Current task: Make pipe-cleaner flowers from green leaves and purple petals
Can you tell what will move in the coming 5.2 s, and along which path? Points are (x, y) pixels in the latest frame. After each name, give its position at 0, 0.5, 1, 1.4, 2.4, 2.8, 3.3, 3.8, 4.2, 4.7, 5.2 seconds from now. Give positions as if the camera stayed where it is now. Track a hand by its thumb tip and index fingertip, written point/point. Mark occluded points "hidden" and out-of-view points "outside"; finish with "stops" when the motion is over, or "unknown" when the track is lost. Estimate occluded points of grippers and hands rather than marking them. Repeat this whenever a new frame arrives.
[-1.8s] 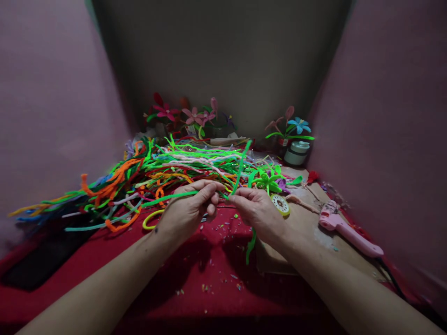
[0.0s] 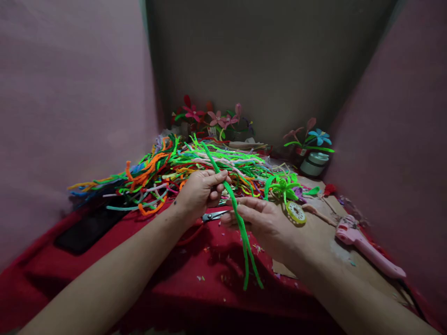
green pipe-cleaner leaf strands: (235, 205) (241, 194) (242, 197) (244, 196) (241, 204) (240, 203) (245, 206) (253, 209) (255, 193) (254, 190) (237, 188)
left hand: (230, 173)/(230, 181) (241, 194)/(240, 190) (245, 189)/(236, 202) (238, 184)/(240, 193) (237, 203)/(241, 207) (235, 207)/(231, 213) (246, 206)/(236, 216) (253, 208)/(247, 216) (256, 198)/(248, 202) (254, 187)/(247, 193) (239, 180)/(231, 183)
right hand: (240, 206)/(231, 204) (242, 199)/(240, 204) (243, 201)/(242, 208) (247, 200)/(245, 206) (244, 210)/(247, 216) (246, 213)/(250, 227) (252, 216)/(252, 230) (259, 219)/(261, 237) (258, 202)/(264, 221) (254, 198)/(254, 214) (245, 208)/(236, 217)

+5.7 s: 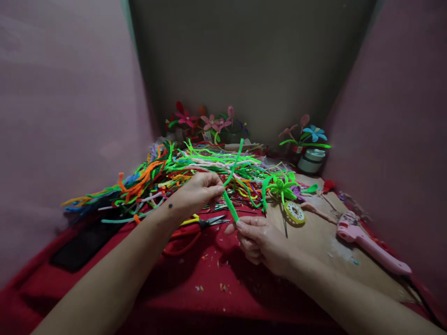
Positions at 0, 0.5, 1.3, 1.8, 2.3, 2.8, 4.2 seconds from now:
green pipe-cleaner leaf strands: (228, 199) (230, 203) (231, 208) (234, 210) (236, 216) (235, 201) (235, 216)
left hand: (227, 189)/(222, 193) (231, 193)/(225, 196) (232, 199)/(226, 204) (229, 193)/(226, 198) (230, 191)/(227, 196) (232, 192)/(227, 199) (232, 181)/(227, 187)
right hand: (236, 221)/(228, 231) (235, 209)/(224, 218) (246, 199)/(234, 191) (237, 199)/(234, 203) (233, 203)/(231, 212) (236, 198)/(237, 210) (228, 210)/(227, 221)

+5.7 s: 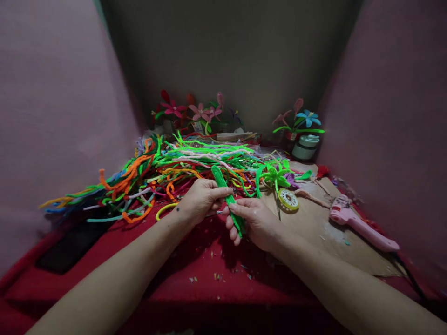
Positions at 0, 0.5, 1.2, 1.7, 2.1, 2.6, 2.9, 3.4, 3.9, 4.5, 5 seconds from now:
green pipe-cleaner leaf strands: (230, 200) (231, 200) (228, 205) (229, 206) (233, 197) (232, 197) (230, 194) (229, 194) (229, 193) stops
left hand: (236, 190)/(222, 200) (226, 179)/(216, 185) (218, 182)/(211, 183) (219, 179)/(211, 180) (230, 189)/(234, 189) (235, 191)/(227, 200) (232, 186)/(222, 197) (231, 186)/(217, 192) (231, 188)/(221, 194) (230, 185)/(217, 195) (225, 179)/(216, 187)
right hand: (228, 205)/(225, 213) (227, 201)/(228, 214) (226, 207)/(228, 221) (228, 209)/(224, 215) (234, 201)/(230, 208) (232, 202)/(232, 213) (230, 203)/(229, 212) (231, 203)/(231, 214) (232, 205)/(233, 216) (232, 202)/(233, 212) (234, 202)/(234, 211)

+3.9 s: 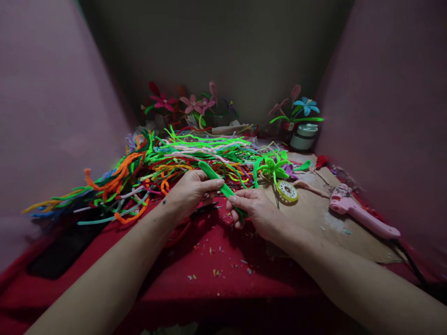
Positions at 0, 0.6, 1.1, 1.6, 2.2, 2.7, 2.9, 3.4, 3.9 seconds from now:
green pipe-cleaner leaf strands: (224, 188) (223, 187) (223, 185) (230, 198) (229, 194) (228, 190) (227, 192) (232, 198) (231, 183)
left hand: (226, 182)/(216, 190) (225, 179)/(212, 190) (220, 174)/(211, 182) (232, 201)/(236, 201) (229, 202)/(227, 211) (222, 192)/(224, 195) (223, 193)/(224, 198) (227, 201)/(228, 207) (227, 187)/(227, 190)
right hand: (228, 200)/(229, 211) (228, 197)/(229, 207) (230, 196)/(231, 206) (230, 203)/(230, 211) (227, 204)/(237, 216) (237, 189)/(233, 184) (233, 192)/(232, 196) (237, 191)/(236, 197) (229, 192)/(231, 192)

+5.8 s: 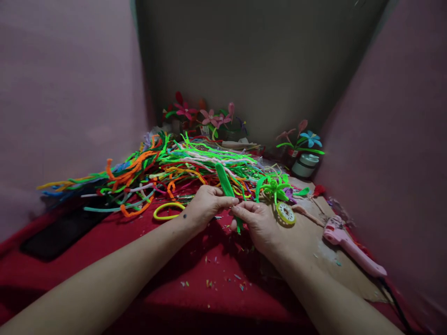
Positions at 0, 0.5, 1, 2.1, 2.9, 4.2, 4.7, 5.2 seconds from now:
green pipe-cleaner leaf strands: (228, 189) (228, 196) (226, 198) (225, 203) (227, 193) (224, 188) (244, 180) (256, 176)
left hand: (241, 200)/(231, 208) (235, 192)/(229, 196) (236, 193)/(227, 201) (221, 176)/(212, 190) (237, 200)/(228, 205) (237, 204)/(230, 209) (240, 201)/(234, 209) (237, 202)/(229, 210)
right hand: (232, 206)/(235, 218) (231, 212)/(235, 223) (230, 214)/(235, 226) (228, 217)/(235, 228) (234, 209)/(229, 216) (232, 213)/(229, 217) (245, 202)/(246, 211) (259, 192)/(257, 196)

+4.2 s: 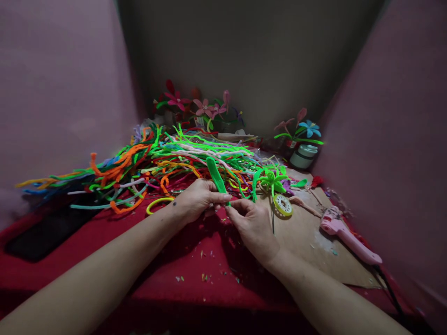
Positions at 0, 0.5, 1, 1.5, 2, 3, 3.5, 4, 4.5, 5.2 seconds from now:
green pipe-cleaner leaf strands: (219, 181) (239, 173) (252, 169) (246, 190) stops
long green pipe cleaners: hidden hidden hidden hidden hidden hidden (219, 156) (216, 155) (213, 155) (223, 132)
pale pink pipe cleaners: (199, 152) (199, 152) (199, 152) (199, 152) (199, 152) (199, 152) (207, 149) (204, 140) (205, 143) (206, 148)
left hand: (232, 198)/(224, 203) (235, 194)/(229, 203) (232, 196)/(224, 204) (230, 195)/(224, 203) (216, 156)/(219, 158) (211, 144)/(212, 144) (203, 154)/(211, 153) (207, 146)/(208, 148) (211, 151)/(213, 151) (218, 152)/(219, 144)
right hand: (227, 207)/(224, 211) (241, 196)/(241, 204) (255, 185)/(254, 189) (239, 192)/(236, 197) (223, 217)/(216, 216) (239, 183)/(233, 186) (222, 161)/(225, 162) (221, 161)/(220, 158) (219, 155)/(214, 155) (245, 151)/(248, 156)

